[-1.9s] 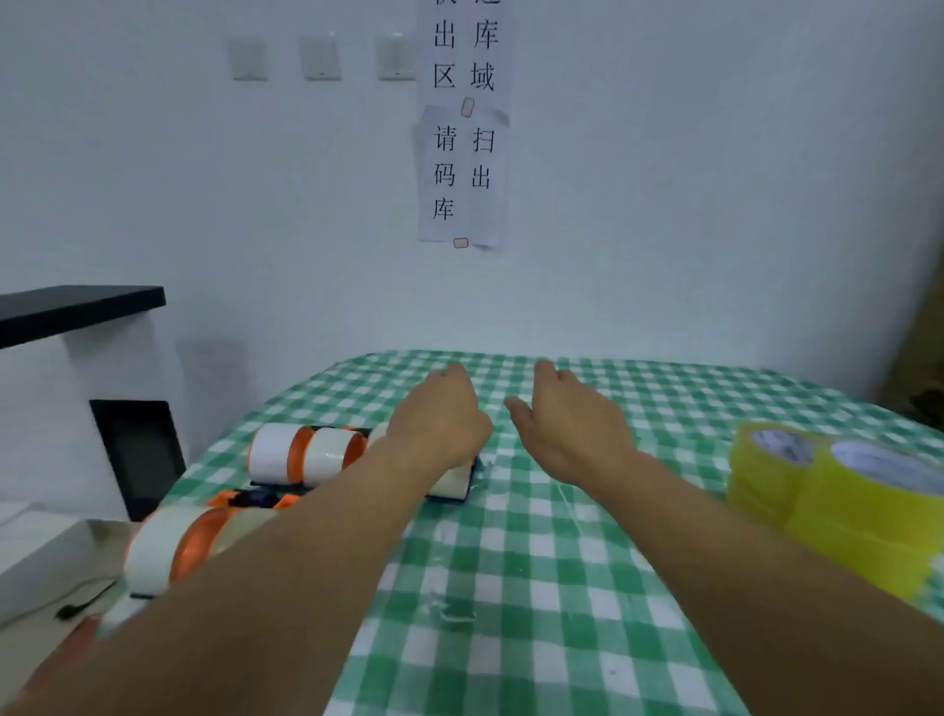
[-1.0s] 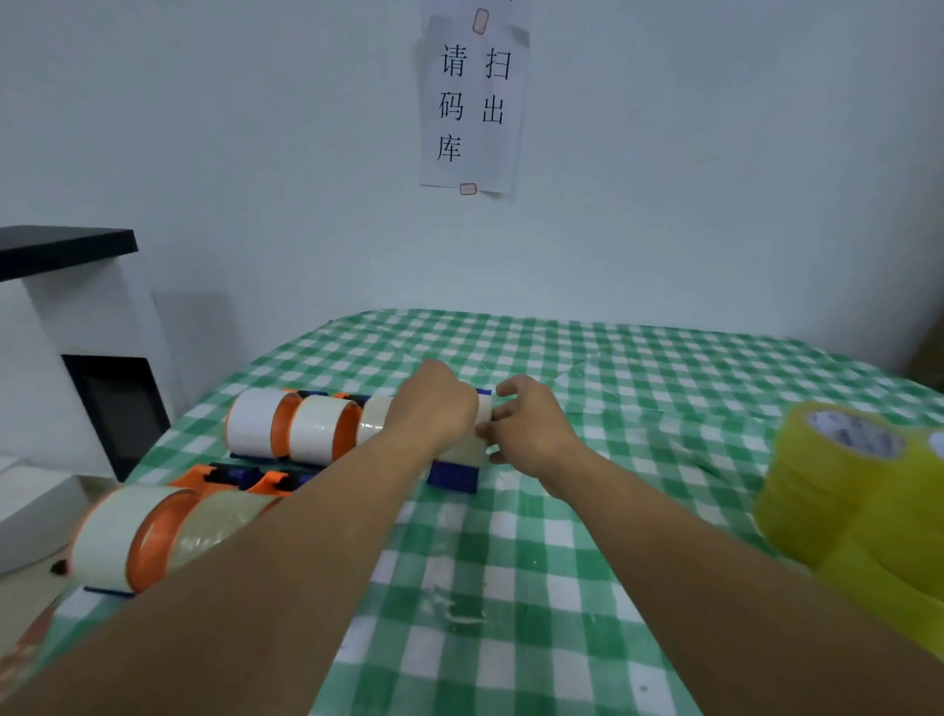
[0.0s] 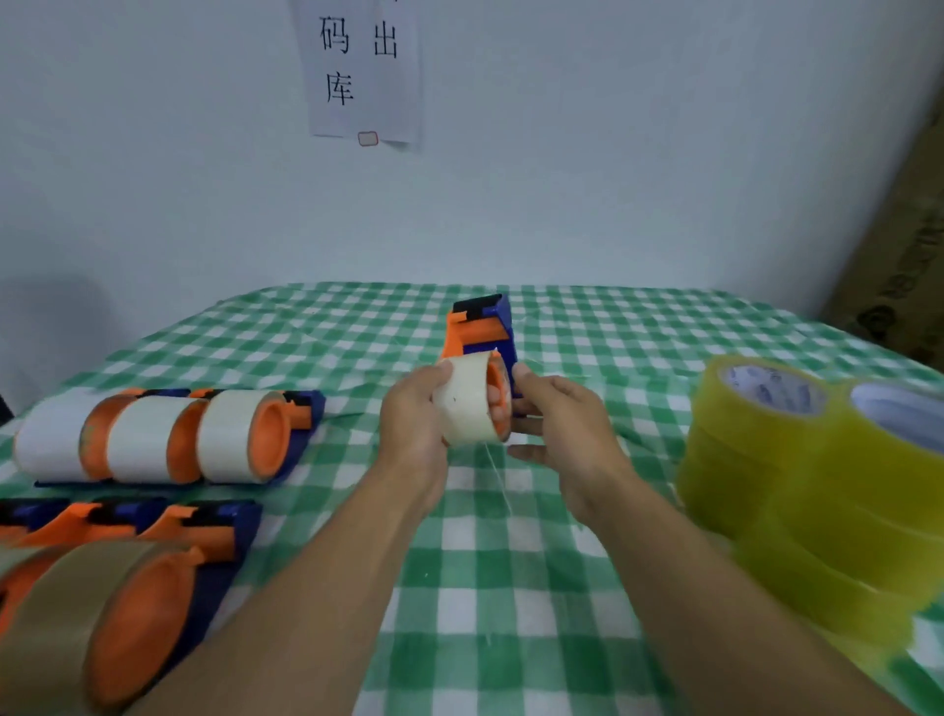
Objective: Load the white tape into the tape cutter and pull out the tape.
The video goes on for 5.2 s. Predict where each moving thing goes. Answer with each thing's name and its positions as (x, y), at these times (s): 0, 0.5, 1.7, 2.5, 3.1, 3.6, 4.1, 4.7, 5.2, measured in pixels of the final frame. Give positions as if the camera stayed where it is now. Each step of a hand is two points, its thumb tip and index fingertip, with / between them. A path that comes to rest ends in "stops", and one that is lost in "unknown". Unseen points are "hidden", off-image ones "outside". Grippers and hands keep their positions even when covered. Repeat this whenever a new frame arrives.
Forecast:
orange and blue tape cutter: (479, 357) (488, 370) (470, 377) (485, 378) (491, 378) (489, 375) (487, 378) (473, 371) (468, 376)
white tape roll: (474, 397) (479, 417) (461, 422) (476, 426) (477, 430) (476, 428) (472, 431) (466, 426) (477, 426)
left hand: (447, 370)/(484, 375) (457, 380)/(495, 401) (431, 378)/(468, 387) (454, 394)/(483, 394) (456, 398)/(483, 400) (453, 396)/(478, 398) (454, 396)/(485, 402) (431, 377)/(464, 392) (427, 374)/(462, 389)
right hand: (518, 365)/(503, 391) (494, 361)/(473, 396) (455, 463)/(465, 371) (495, 367)/(472, 398) (485, 383)/(477, 392) (485, 388)/(482, 393) (486, 390)/(484, 395) (447, 427)/(471, 388) (465, 418)/(483, 385)

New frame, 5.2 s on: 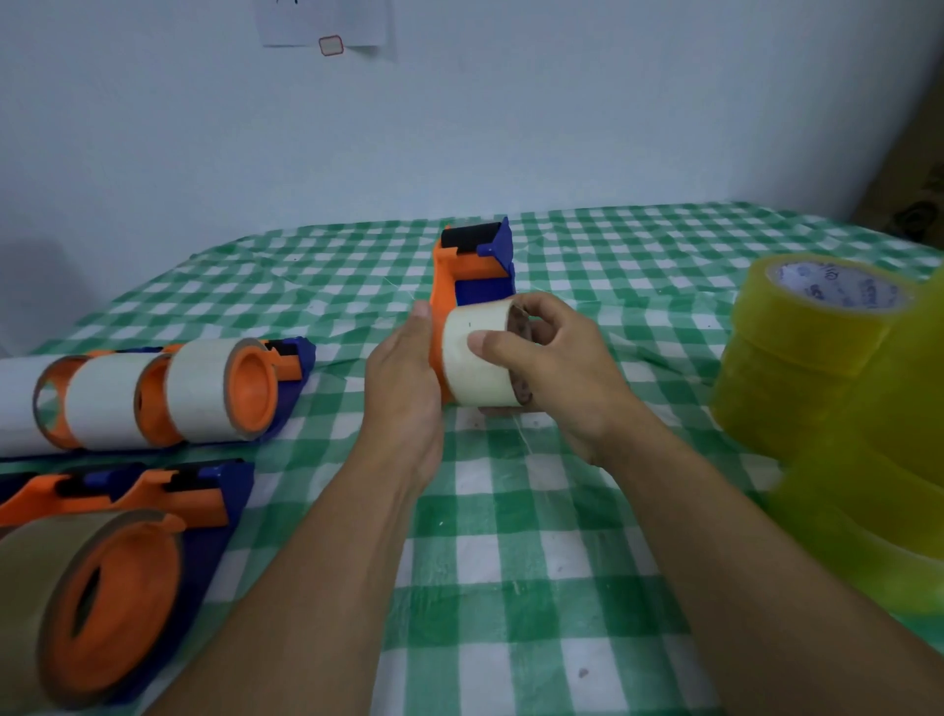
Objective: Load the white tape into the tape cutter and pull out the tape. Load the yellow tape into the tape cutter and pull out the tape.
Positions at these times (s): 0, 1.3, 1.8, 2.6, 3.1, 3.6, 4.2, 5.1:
orange and blue tape cutter: (470, 298) (448, 301) (458, 303) (468, 305) (499, 320) (573, 312) (588, 322) (451, 252)
white tape roll: (485, 354) (538, 327) (593, 338) (596, 340) (612, 344) stops
yellow tape roll: (917, 387) (917, 387) (917, 387) (917, 387) (917, 387) (917, 387) outside (550, 255)
left hand: (422, 301)/(465, 316) (416, 294)/(463, 318) (429, 301)/(467, 309) (465, 314)/(484, 312) (514, 322)/(534, 322) (576, 275)/(607, 300) (598, 281)/(613, 299) (452, 228)/(477, 250)
right hand: (471, 347)/(488, 309) (540, 305)/(539, 304) (560, 335)/(629, 287) (576, 331)/(632, 281) (592, 285)/(591, 277) (876, 256)/(836, 218) (908, 286)/outside (516, 220)/(554, 169)

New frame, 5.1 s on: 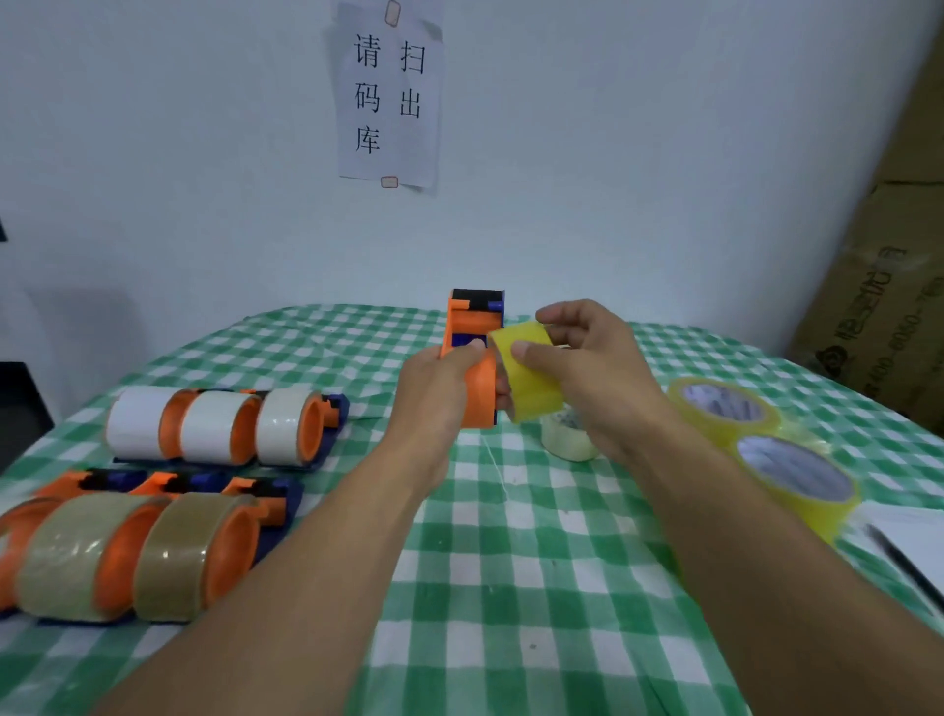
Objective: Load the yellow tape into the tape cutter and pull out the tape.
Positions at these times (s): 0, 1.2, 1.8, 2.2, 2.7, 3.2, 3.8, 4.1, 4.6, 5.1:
orange and blue tape cutter: (474, 356) (463, 366) (457, 367) (458, 361) (469, 363) (485, 377) (477, 383) (476, 385) (479, 390) (472, 380)
yellow tape roll: (527, 371) (484, 404) (471, 405) (463, 400) (460, 407) (474, 420) (473, 423) stops
left hand: (476, 342)/(488, 356) (442, 358)/(475, 373) (499, 392)/(480, 384) (472, 387)/(470, 386) (473, 401)/(482, 397) (466, 384)/(491, 404) (460, 396)/(488, 402) (465, 406)/(488, 402) (462, 408)/(489, 412) (461, 390)/(486, 410)
right hand: (513, 344)/(537, 317) (504, 384)/(483, 396) (509, 376)/(479, 397) (505, 385)/(468, 407) (501, 390)/(471, 410) (491, 385)/(479, 418) (485, 448)/(485, 388) (481, 410)/(483, 385) (474, 406)/(478, 398) (474, 381)/(474, 397)

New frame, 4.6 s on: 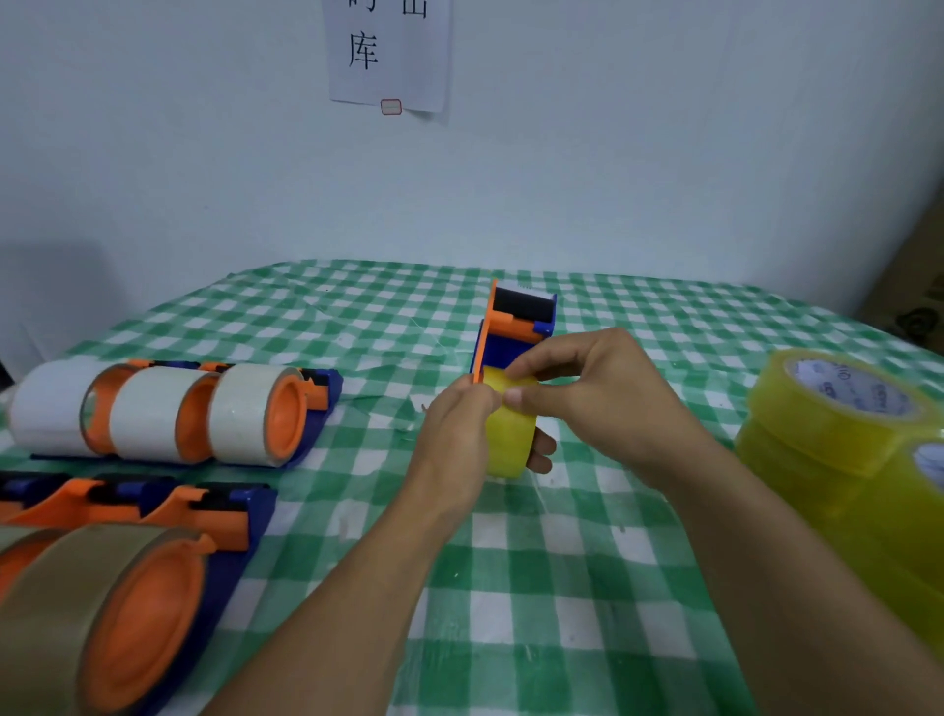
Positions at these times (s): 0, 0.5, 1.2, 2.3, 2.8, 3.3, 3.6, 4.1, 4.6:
left hand: (488, 393)/(524, 397) (485, 368)/(519, 395) (503, 388)/(527, 397) (523, 371)/(534, 387) (520, 397)/(529, 393) (519, 397)/(529, 396) (518, 397)/(527, 397) (523, 373)/(531, 392) (524, 396)/(530, 397)
right hand: (505, 391)/(510, 381) (505, 357)/(503, 378) (515, 335)/(517, 349) (531, 277)/(524, 285) (530, 256)/(522, 269) (536, 258)/(511, 271) (521, 266)/(515, 279) (514, 275)/(521, 278) (520, 278)/(532, 285)

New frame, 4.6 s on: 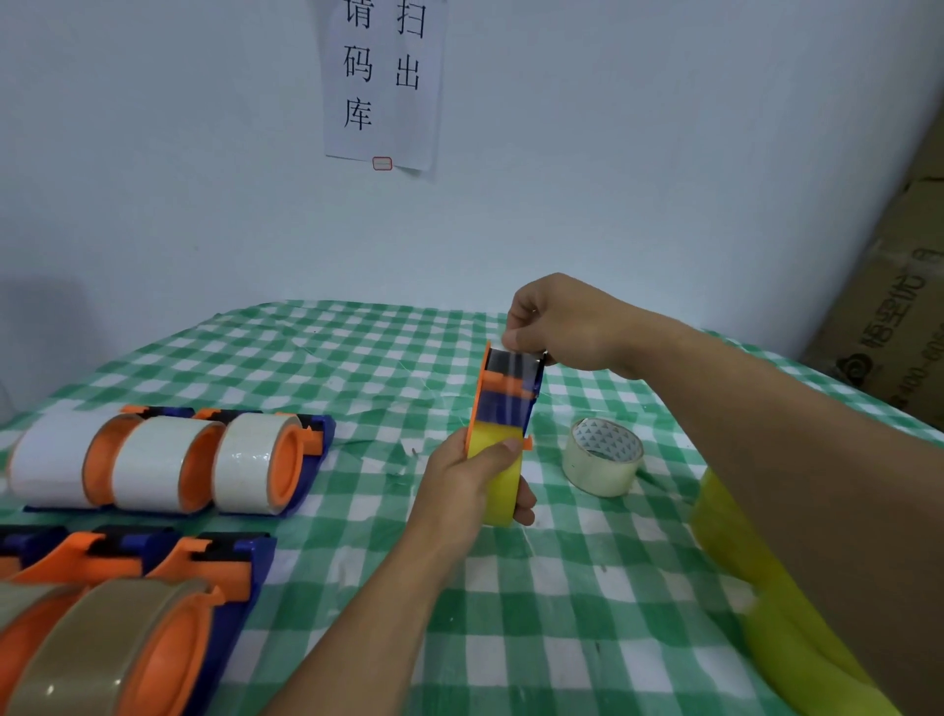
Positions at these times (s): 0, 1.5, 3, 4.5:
orange and blue tape cutter: (501, 424) (483, 431) (484, 433) (499, 431)
yellow tape roll: (496, 474) (477, 484) (478, 484) (492, 480)
left hand: (513, 445)/(518, 445) (483, 412)/(506, 446) (514, 422)/(507, 449) (520, 464)/(518, 455)
right hand: (509, 337)/(519, 345) (489, 355)/(502, 354) (479, 346)/(491, 354) (510, 318)/(515, 331)

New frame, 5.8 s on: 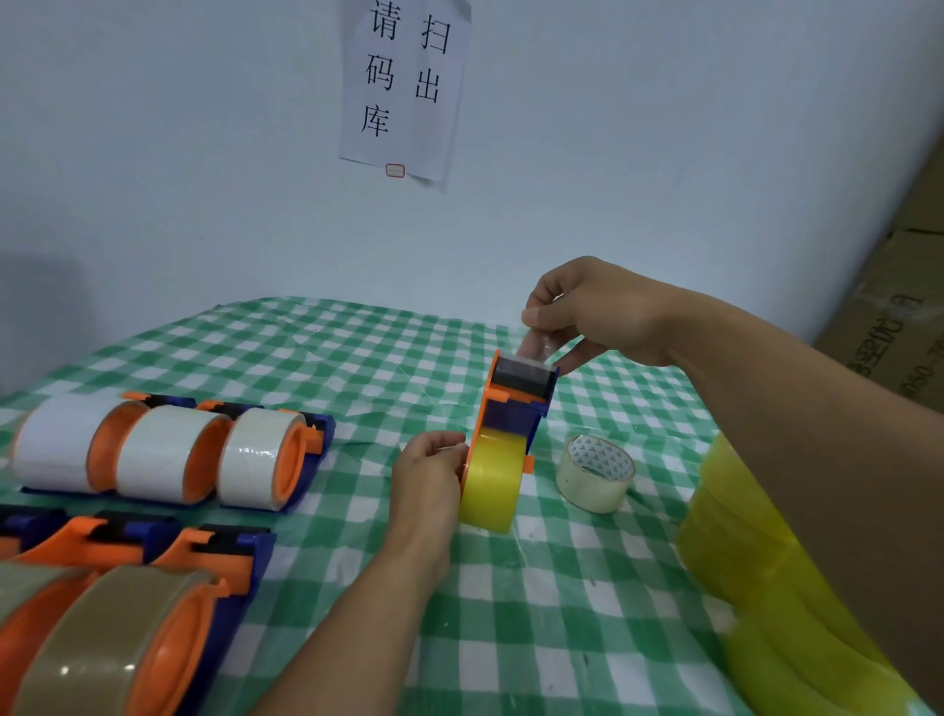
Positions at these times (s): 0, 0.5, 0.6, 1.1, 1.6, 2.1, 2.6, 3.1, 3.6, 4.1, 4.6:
orange and blue tape cutter: (507, 431) (524, 431) (523, 431) (525, 432) (513, 437) (527, 448) (535, 449) (533, 441) (525, 427) (527, 425) (525, 449)
yellow tape roll: (493, 480) (512, 480) (511, 480) (514, 480) (498, 490) (516, 502) (523, 505) (530, 496) (523, 479) (530, 435) (533, 445)
left hand: (459, 445)/(475, 447) (519, 449)/(501, 411) (519, 453)/(502, 410) (522, 448)/(524, 418) (487, 469)/(505, 419) (497, 470)/(517, 432) (506, 477)/(532, 440) (506, 479)/(528, 437) (498, 479)/(518, 437) (499, 464)/(508, 454) (506, 473)/(500, 455)
right hand: (528, 318)/(534, 333) (540, 309)/(544, 324) (538, 312)/(543, 329) (544, 308)/(546, 324) (544, 317)/(546, 326) (544, 336)/(562, 342) (546, 367)/(553, 366) (536, 359)/(522, 366) (570, 380)/(557, 372) (611, 359)/(606, 355) (613, 347)/(609, 346)

